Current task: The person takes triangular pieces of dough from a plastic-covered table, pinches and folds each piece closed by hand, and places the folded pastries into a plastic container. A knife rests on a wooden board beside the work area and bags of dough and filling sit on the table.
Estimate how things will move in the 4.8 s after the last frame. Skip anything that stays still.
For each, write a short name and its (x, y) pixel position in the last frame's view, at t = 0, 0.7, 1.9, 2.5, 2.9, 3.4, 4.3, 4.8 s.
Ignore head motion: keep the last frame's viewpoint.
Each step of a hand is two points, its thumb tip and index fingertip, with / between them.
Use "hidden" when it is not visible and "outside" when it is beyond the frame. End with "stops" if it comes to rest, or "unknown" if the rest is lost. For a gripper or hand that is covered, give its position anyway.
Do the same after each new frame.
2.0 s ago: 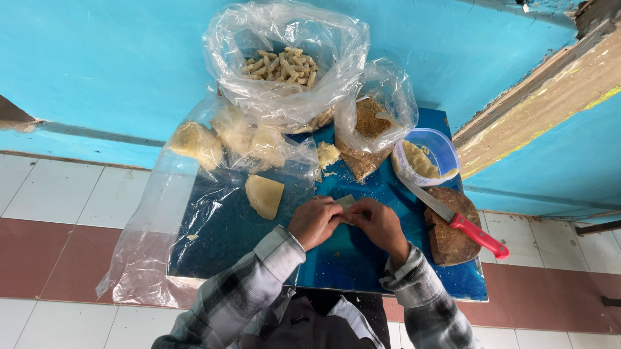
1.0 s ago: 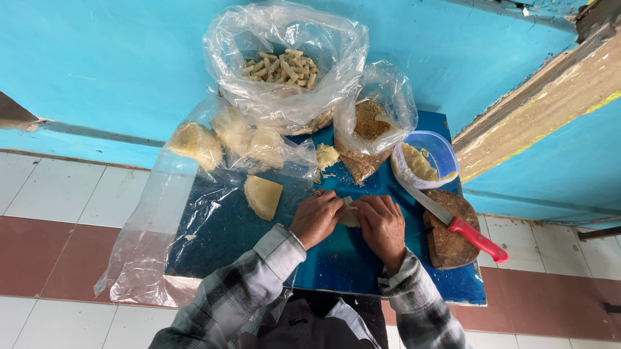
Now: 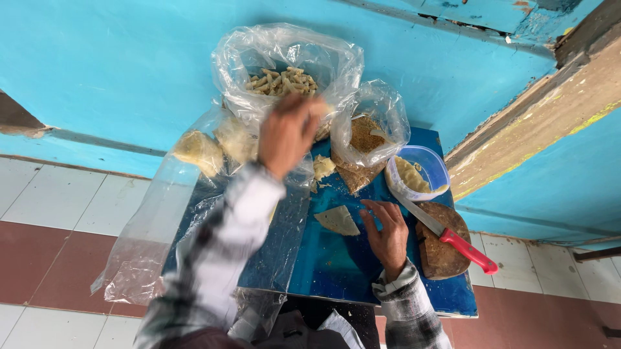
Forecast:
triangular dough wrapper: (337, 220) (339, 216) (346, 235) stops
small filling spoon: (379, 132) (379, 132) (379, 132) (379, 132) (379, 132) (379, 132) (376, 146) (375, 152)
left hand: (321, 114)/(325, 108) (326, 217)/(326, 217) (339, 250)/(340, 234) (335, 246)/(337, 234) (333, 247)/(335, 237) stops
right hand: (360, 211)/(362, 201) (356, 225)/(360, 221) (403, 197)/(412, 185) (371, 231)/(355, 216) (376, 235)/(356, 224) (377, 228)/(357, 213) (389, 133)/(391, 135) (384, 134)/(384, 144)

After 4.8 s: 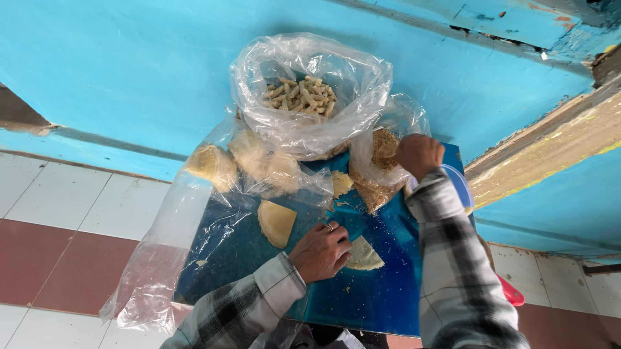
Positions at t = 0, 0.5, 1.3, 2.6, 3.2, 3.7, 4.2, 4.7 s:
triangular dough wrapper: (363, 256) (363, 256) (363, 256) (363, 256) (361, 252) (358, 252) (359, 245) (359, 244)
small filling spoon: (389, 160) (392, 154) (365, 249) (390, 131) (382, 131) stops
left hand: (348, 257)/(345, 251) (346, 252)/(342, 248) (352, 256)/(354, 232) (339, 254)/(334, 250) (347, 261)/(352, 246) (345, 267)/(352, 252) (355, 262)/(361, 244) (354, 259)/(352, 247)
right hand: (400, 142)/(399, 152) (401, 154)/(405, 153) (377, 251)/(374, 243) (396, 154)/(403, 144) (372, 256)/(382, 252) (372, 259)/(378, 250) (362, 259)/(369, 244) (357, 262)/(357, 254)

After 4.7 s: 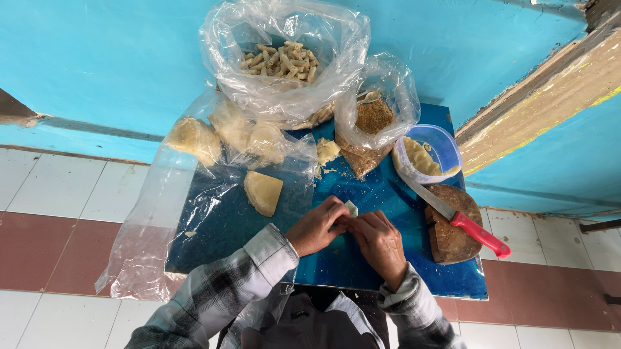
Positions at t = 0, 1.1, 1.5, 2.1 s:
left hand: (347, 228)/(345, 217) (348, 217)/(344, 217) (347, 208)/(344, 207) (345, 215)/(345, 205)
right hand: (351, 231)/(350, 223) (351, 215)/(356, 208) (352, 216)/(353, 210) (352, 211)/(354, 207)

